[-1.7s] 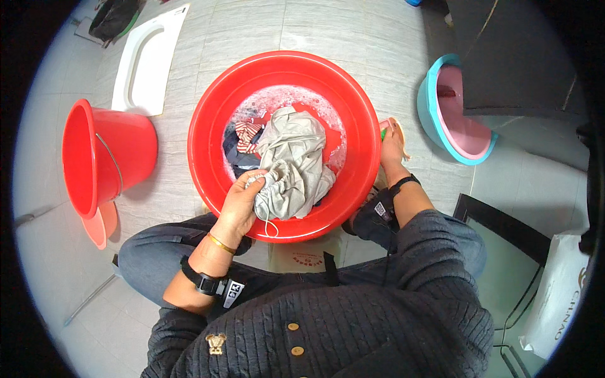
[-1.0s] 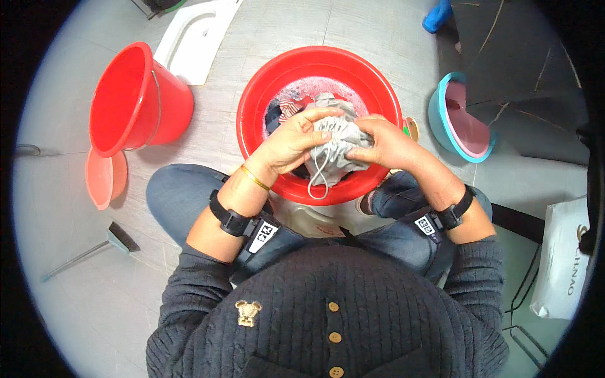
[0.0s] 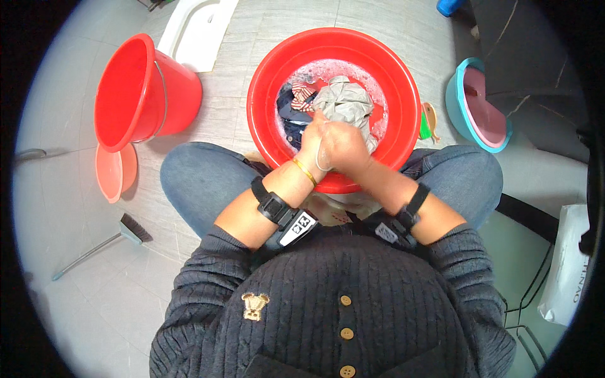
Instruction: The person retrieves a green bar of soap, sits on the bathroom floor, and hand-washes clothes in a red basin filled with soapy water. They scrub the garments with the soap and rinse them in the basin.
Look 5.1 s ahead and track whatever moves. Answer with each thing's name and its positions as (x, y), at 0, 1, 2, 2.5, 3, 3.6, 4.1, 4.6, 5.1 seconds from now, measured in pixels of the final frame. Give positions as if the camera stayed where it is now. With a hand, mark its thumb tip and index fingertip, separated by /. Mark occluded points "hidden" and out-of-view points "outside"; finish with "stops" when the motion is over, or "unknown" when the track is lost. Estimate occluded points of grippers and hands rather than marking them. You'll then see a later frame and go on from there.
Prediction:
light grey drawstring garment: (344, 109) (348, 134) (348, 113) (348, 107) (344, 126) (346, 114) (342, 111) (346, 109) (347, 114)
left hand: (322, 104)/(343, 108) (349, 127)/(346, 116) (316, 96)/(330, 105) (318, 108)/(334, 110) (308, 92)/(321, 103) (316, 106)/(328, 113) (313, 108)/(326, 114) (315, 105)/(330, 111) (314, 107)/(333, 109)
right hand: (325, 123)/(324, 123) (356, 126)/(360, 117) (310, 133)/(315, 137) (320, 127)/(327, 129) (345, 103)/(340, 111) (323, 123)/(328, 121) (322, 127)/(326, 129) (317, 128)/(321, 129) (316, 137)/(318, 136)

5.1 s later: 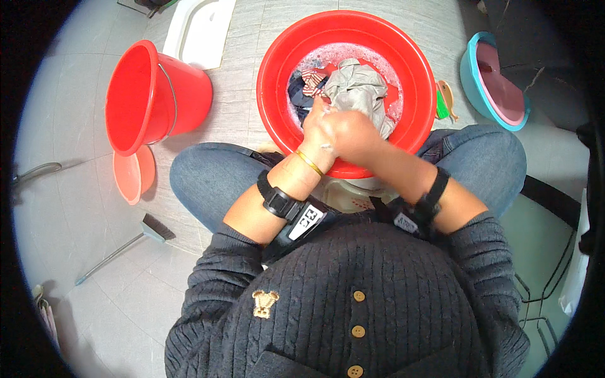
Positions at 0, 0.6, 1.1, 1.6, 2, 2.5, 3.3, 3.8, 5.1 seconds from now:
light grey drawstring garment: (358, 95) (359, 88) (355, 96) (356, 86) (357, 90) (353, 111) (358, 111) (351, 98) (365, 91)
left hand: (323, 91)/(343, 91) (328, 98)/(344, 94) (332, 92)/(349, 96) (336, 94)/(358, 91) (321, 82)/(334, 85) (307, 69)/(337, 77) (350, 88)/(353, 105) (342, 49)/(351, 42) (340, 96)/(360, 92)
right hand: (328, 122)/(331, 121) (330, 107)/(335, 112) (334, 108)/(338, 107) (331, 104)/(338, 108) (322, 109)/(329, 115) (349, 78)/(348, 90) (354, 77)/(355, 88) (349, 114)/(341, 104) (321, 114)/(322, 116)

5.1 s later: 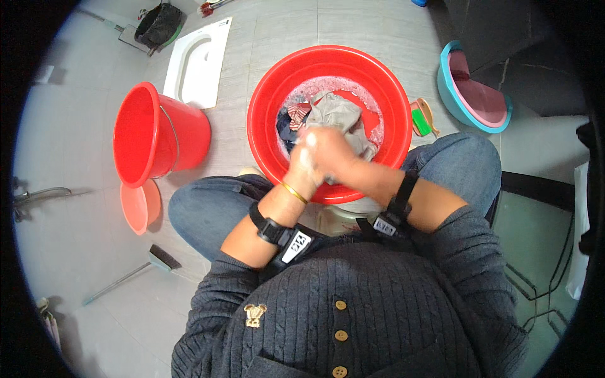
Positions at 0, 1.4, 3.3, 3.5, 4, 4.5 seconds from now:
light grey drawstring garment: (338, 121) (331, 142) (329, 126) (329, 143) (318, 136) (328, 138)
left hand: (317, 128)/(335, 123) (300, 112)/(327, 110) (317, 115)/(337, 114) (315, 120)/(333, 118) (264, 100)/(290, 96) (299, 109)/(315, 106)
right hand: (299, 147)/(302, 148) (323, 109)/(328, 116) (318, 128)/(317, 124) (318, 131)/(318, 128) (333, 131)/(333, 117) (335, 99)/(334, 96)

